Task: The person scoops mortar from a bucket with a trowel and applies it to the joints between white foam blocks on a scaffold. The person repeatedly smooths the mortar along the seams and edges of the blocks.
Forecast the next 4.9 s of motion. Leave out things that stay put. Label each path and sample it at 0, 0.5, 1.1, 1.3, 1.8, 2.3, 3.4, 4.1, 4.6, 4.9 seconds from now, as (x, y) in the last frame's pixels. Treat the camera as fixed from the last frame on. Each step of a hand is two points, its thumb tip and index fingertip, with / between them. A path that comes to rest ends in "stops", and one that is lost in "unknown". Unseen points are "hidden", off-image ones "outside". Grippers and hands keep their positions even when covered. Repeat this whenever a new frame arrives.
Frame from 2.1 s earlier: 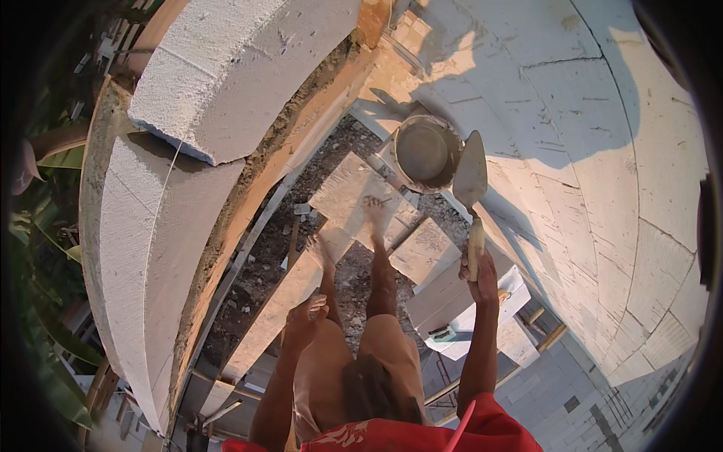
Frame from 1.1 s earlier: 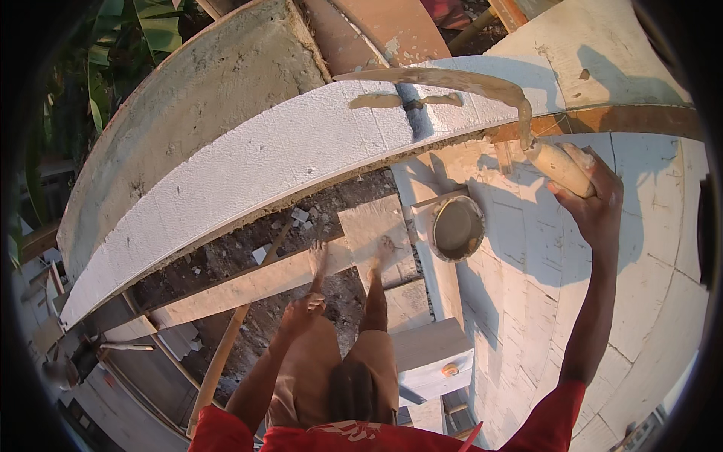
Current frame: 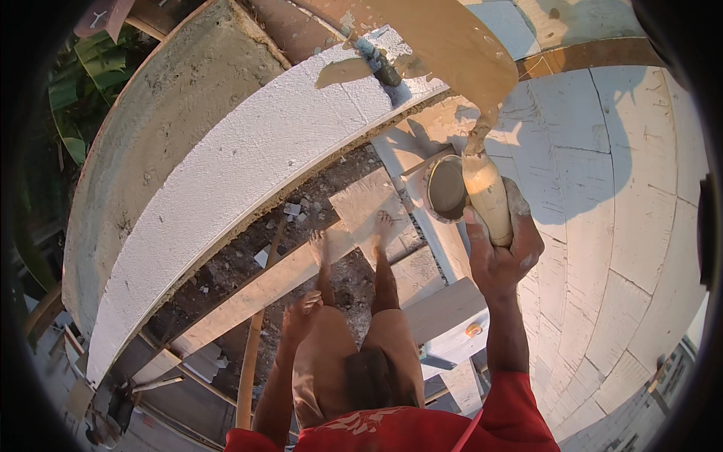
wooden-handled masonry trowel: (480, 85) (448, 184) (426, 147) (429, 128) (424, 123) (424, 126) (355, 175) (413, 152) (380, 169) (335, 197)
left hand: (321, 302)/(318, 292) (211, 323)/(197, 288) (148, 218)/(131, 182) (146, 219)/(136, 185) (149, 221)/(140, 186) stops
right hand: (468, 212)/(500, 179) (432, 226)/(428, 218) (439, 180)/(417, 169) (440, 166)/(415, 153) (440, 161)/(414, 153) (438, 160)/(415, 157) (367, 200)/(350, 201) (425, 184)/(401, 179) (395, 194)/(376, 197) (349, 215)/(332, 216)

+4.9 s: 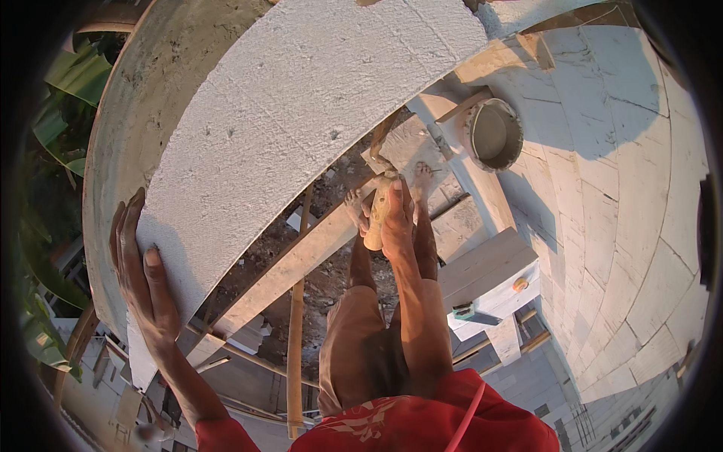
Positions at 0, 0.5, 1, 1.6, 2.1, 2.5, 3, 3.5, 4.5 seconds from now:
wooden-handled masonry trowel: (378, 158) (353, 205) (330, 233) (403, 171) (400, 158) (398, 179) (359, 165) (390, 169) (466, 206)
left hand: (146, 247)/(135, 203) (148, 242)/(135, 200) (156, 240)/(138, 199) (157, 238)/(137, 199) (153, 238)/(137, 198) (153, 239)/(136, 199) (139, 245)/(129, 200) (138, 247)/(128, 205) (164, 240)/(145, 198)
right hand: (399, 179)/(376, 181) (380, 238)/(345, 240) (342, 223)/(316, 236) (432, 166)/(387, 171) (419, 213)/(373, 210) (418, 185)/(375, 181) (379, 172)/(340, 184) (385, 215)/(394, 203) (492, 272)/(478, 255)

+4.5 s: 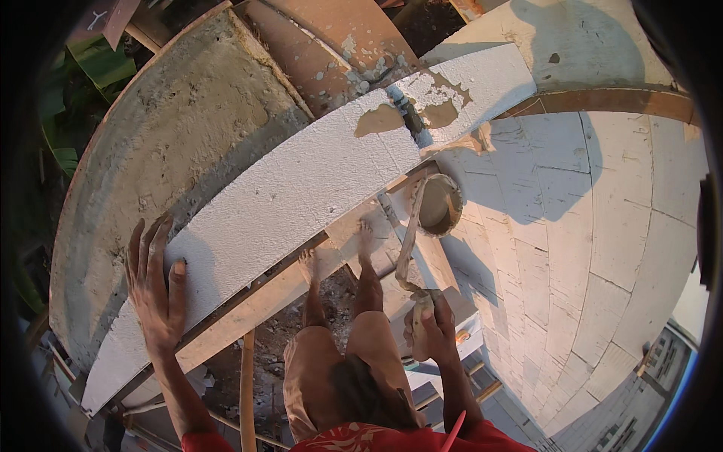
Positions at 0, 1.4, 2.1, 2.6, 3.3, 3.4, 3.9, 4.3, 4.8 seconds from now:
wooden-handled masonry trowel: (404, 260) (335, 90) (338, 112) (342, 109) (298, 51) (329, 36) (481, 160) (484, 130) (479, 110)
left hand: (182, 258)/(164, 221) (158, 224)/(141, 212) unknown
right hand: (424, 305)/(414, 296) (373, 75)/(368, 64) (370, 91)/(368, 82) (380, 89)/(375, 78) (381, 22)/(367, 10) (451, 50)/(426, 45) (445, 236)/(458, 221) (500, 206)/(496, 200) (524, 147)/(521, 148)

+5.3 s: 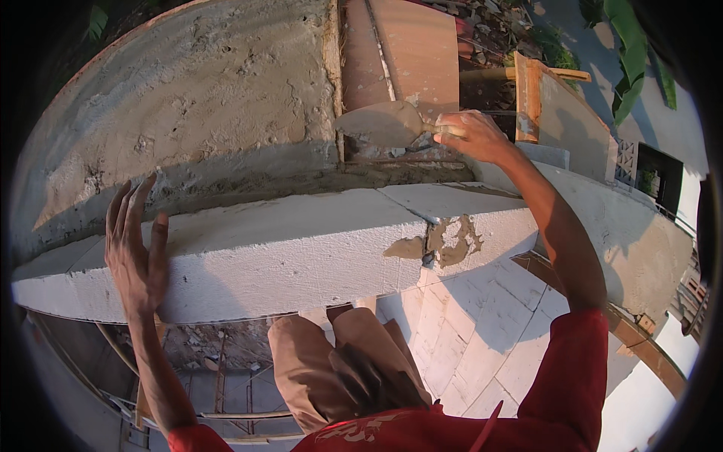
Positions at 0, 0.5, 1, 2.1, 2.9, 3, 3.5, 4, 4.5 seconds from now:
wooden-handled masonry trowel: (401, 124) (401, 149) (408, 162) (470, 279) (473, 273) (461, 276) (458, 280) (456, 279) (423, 305)
right hand: (438, 138)/(445, 122) (434, 159)/(435, 143) (441, 168)/(441, 154) (418, 316)/(433, 309) (505, 300)/(479, 306) (495, 303)/(474, 312) (481, 321)/(477, 318) (481, 322)/(478, 317) (462, 339)/(451, 345)

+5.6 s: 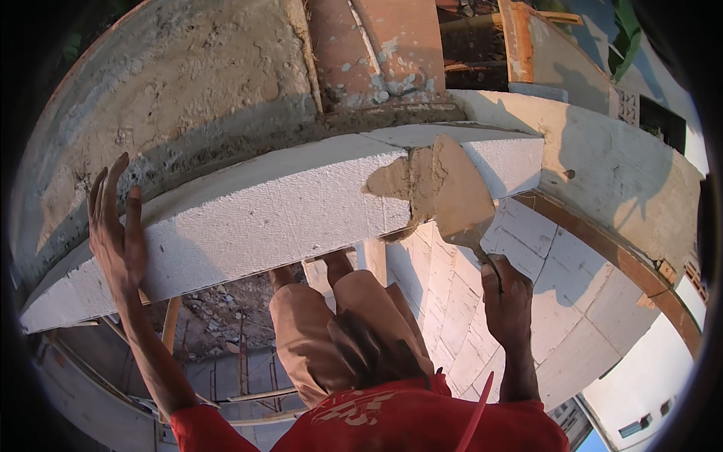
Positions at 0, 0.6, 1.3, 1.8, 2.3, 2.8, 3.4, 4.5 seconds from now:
wooden-handled masonry trowel: (467, 215) (439, 222) (353, 236) (313, 292) (483, 52) (434, 64) (476, 73) (493, 115)
left hand: (133, 186)/(121, 160) (129, 187)/(121, 159) (120, 183)/(115, 159) (116, 183)/(113, 160) (126, 191)/(119, 166) (128, 195)/(119, 170) stops
right hand: (480, 270)/(480, 266) (457, 283)/(455, 282) (336, 261)/(332, 243) (344, 314)/(337, 301) (529, 107)/(533, 90) (460, 61)/(471, 54) (516, 69)/(508, 55) (516, 87)/(532, 90)

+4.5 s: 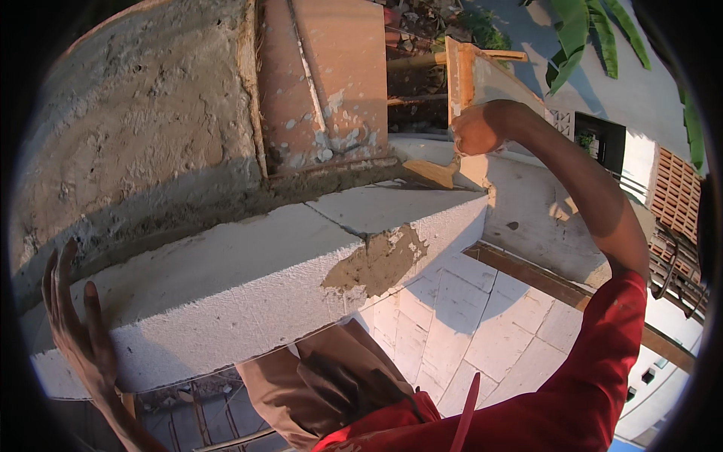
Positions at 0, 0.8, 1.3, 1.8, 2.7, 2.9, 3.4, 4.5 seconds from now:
wooden-handled masonry trowel: (438, 173) (484, 237) (469, 252) (424, 159) (288, 187) (325, 194) (267, 199) (356, 146)
right hand: (463, 145)/(478, 145) (509, 284)/(512, 272) (464, 292)/(477, 290) (478, 176)/(481, 146) (314, 160)/(325, 152) (357, 167)/(362, 155) (301, 161)/(306, 144) (400, 147)/(388, 134)

